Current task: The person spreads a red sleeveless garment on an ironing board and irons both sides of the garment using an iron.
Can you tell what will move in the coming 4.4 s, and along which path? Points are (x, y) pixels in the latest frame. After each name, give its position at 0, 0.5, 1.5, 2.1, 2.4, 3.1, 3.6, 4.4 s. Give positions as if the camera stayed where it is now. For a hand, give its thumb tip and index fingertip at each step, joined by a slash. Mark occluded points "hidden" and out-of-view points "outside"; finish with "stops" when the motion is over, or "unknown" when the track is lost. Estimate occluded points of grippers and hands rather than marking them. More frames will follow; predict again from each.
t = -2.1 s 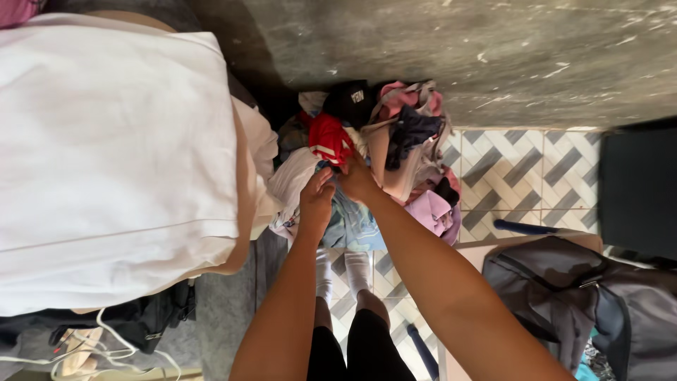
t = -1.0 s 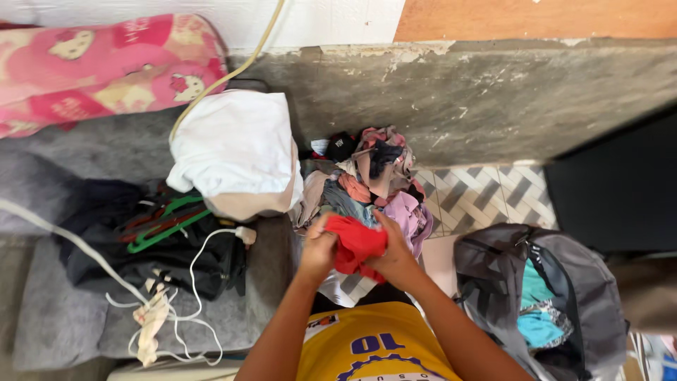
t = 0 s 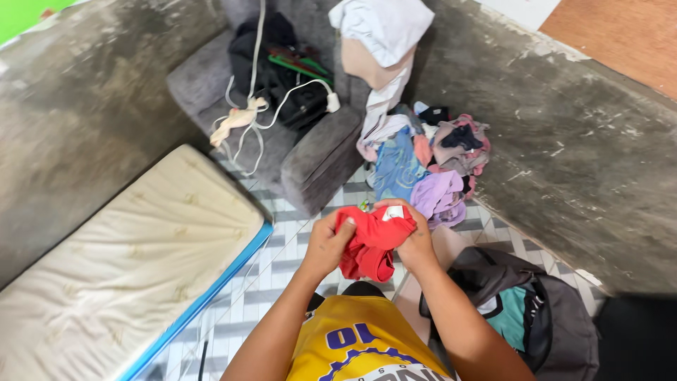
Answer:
red sleeveless shirt: (370, 239) (378, 280) outside outside outside outside outside outside
left hand: (353, 219)/(360, 219) (342, 263)/(351, 262) outside outside outside outside outside outside
right hand: (385, 220)/(378, 209) (399, 260)/(391, 248) outside outside outside outside outside outside

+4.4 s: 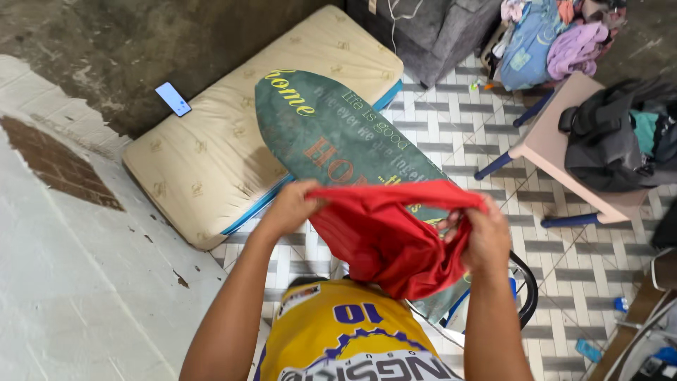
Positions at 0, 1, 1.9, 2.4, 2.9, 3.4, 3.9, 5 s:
red sleeveless shirt: (394, 235) (371, 179) (365, 165) (370, 176) (378, 174) (375, 175) (423, 107) (380, 190)
left hand: (327, 203)/(324, 200) (321, 211)/(328, 197) (304, 147)/(304, 156) (323, 193)/(316, 168) (316, 151)/(324, 145) (267, 157)/(275, 146) outside (270, 138)/(271, 133)
right hand: (466, 203)/(463, 195) (336, 232)/(357, 203) (356, 184)/(363, 170) (377, 229)/(378, 224) (352, 177)/(370, 154) (468, 196)/(469, 184) (602, 120)/(601, 111) (464, 265)/(458, 256)

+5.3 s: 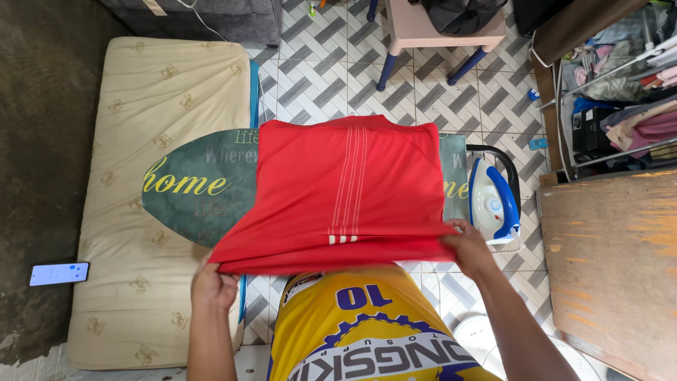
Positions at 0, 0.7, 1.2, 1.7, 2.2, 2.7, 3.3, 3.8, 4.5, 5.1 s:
red sleeveless shirt: (347, 193) (358, 200) (359, 196) (352, 208) (356, 174) (355, 182) (348, 185) (350, 194) (347, 186) (344, 191)
left hand: (219, 250)/(222, 243) (249, 270)/(246, 256) (232, 279)/(230, 267) (251, 322)/(254, 305) (271, 195)/(269, 184) (262, 154)/(275, 146) (266, 181)/(251, 185) (243, 218)/(249, 224) (254, 200)/(251, 197) (244, 222)/(239, 222)
right hand: (444, 234)/(441, 220) (489, 269)/(492, 263) (503, 274)/(494, 264) (461, 299)/(457, 291) (436, 207)/(462, 190) (437, 212)/(449, 215) (431, 197)/(438, 204) (449, 216)/(446, 218) (441, 211)/(449, 213) (447, 219)/(455, 217)

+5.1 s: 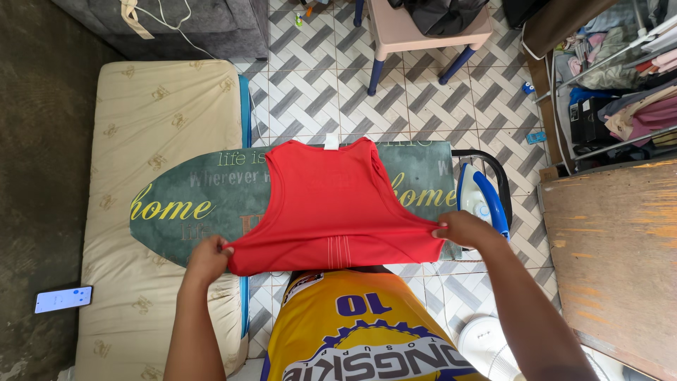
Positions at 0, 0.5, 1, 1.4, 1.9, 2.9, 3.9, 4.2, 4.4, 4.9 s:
left hand: (230, 250)/(225, 249) (292, 194)/(290, 192) (315, 199)/(313, 190) (313, 199)/(314, 191) (281, 168)/(276, 170) (304, 207)/(305, 194) (243, 257)/(240, 259) (251, 250)/(245, 236) (310, 205)/(305, 182) (314, 177)/(288, 153)
right hand: (433, 235)/(441, 231) (382, 175)/(386, 174) (373, 149)/(365, 149) (393, 136)/(396, 133) (389, 155)/(397, 147) (353, 209)/(354, 185) (438, 247)/(441, 247) (416, 239)/(418, 217) (345, 208)/(354, 177) (353, 175)/(374, 148)

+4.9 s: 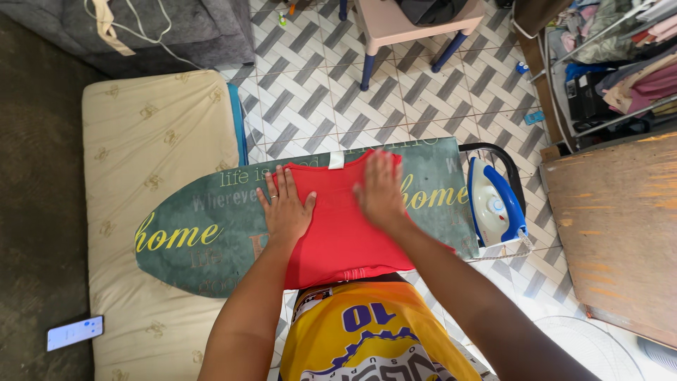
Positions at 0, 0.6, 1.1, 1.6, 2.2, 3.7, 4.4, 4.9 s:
blue and white iron: (496, 204) (496, 204) (496, 204) (492, 198) (421, 243) (378, 181) (376, 201) (392, 218)
left hand: (314, 193)/(285, 170) (326, 260)/(309, 232) (363, 244)/(348, 212) (425, 242)/(418, 204) (312, 250)/(303, 225) (314, 246)/(304, 219) (315, 241)/(306, 215) (318, 244)/(309, 217)
right hand: (354, 186)/(373, 156) (379, 241)/(385, 210) (422, 222)/(427, 195) (487, 196)/(495, 170) (407, 245)/(411, 200) (375, 163)/(388, 136) (368, 190)/(381, 160) (381, 213)/(388, 178)

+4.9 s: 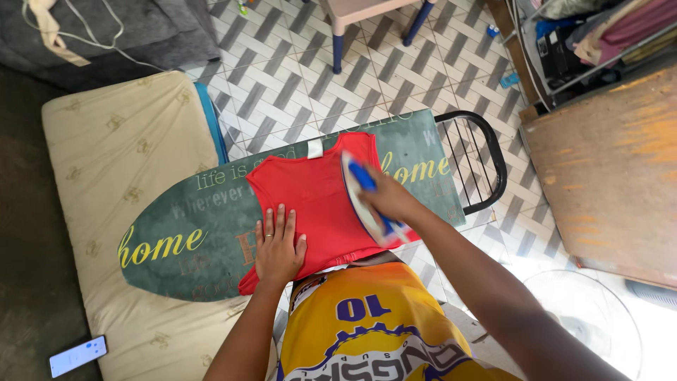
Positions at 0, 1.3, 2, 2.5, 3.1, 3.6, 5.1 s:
blue and white iron: (370, 201) (409, 230) (348, 202) (334, 192) (308, 223) (307, 211) (323, 221)
left hand: (304, 237)/(292, 211) (300, 237)/(289, 211) (302, 238)/(291, 212) (279, 199)/(261, 173) (258, 185)/(246, 163) (257, 187)/(245, 165) (244, 235)/(228, 214)
right hand: (362, 197)/(365, 163) (415, 243)/(397, 203) (344, 191)/(348, 162) (332, 178)/(341, 152) (302, 220)/(306, 186) (303, 212)/(292, 180) (316, 218)/(308, 187)

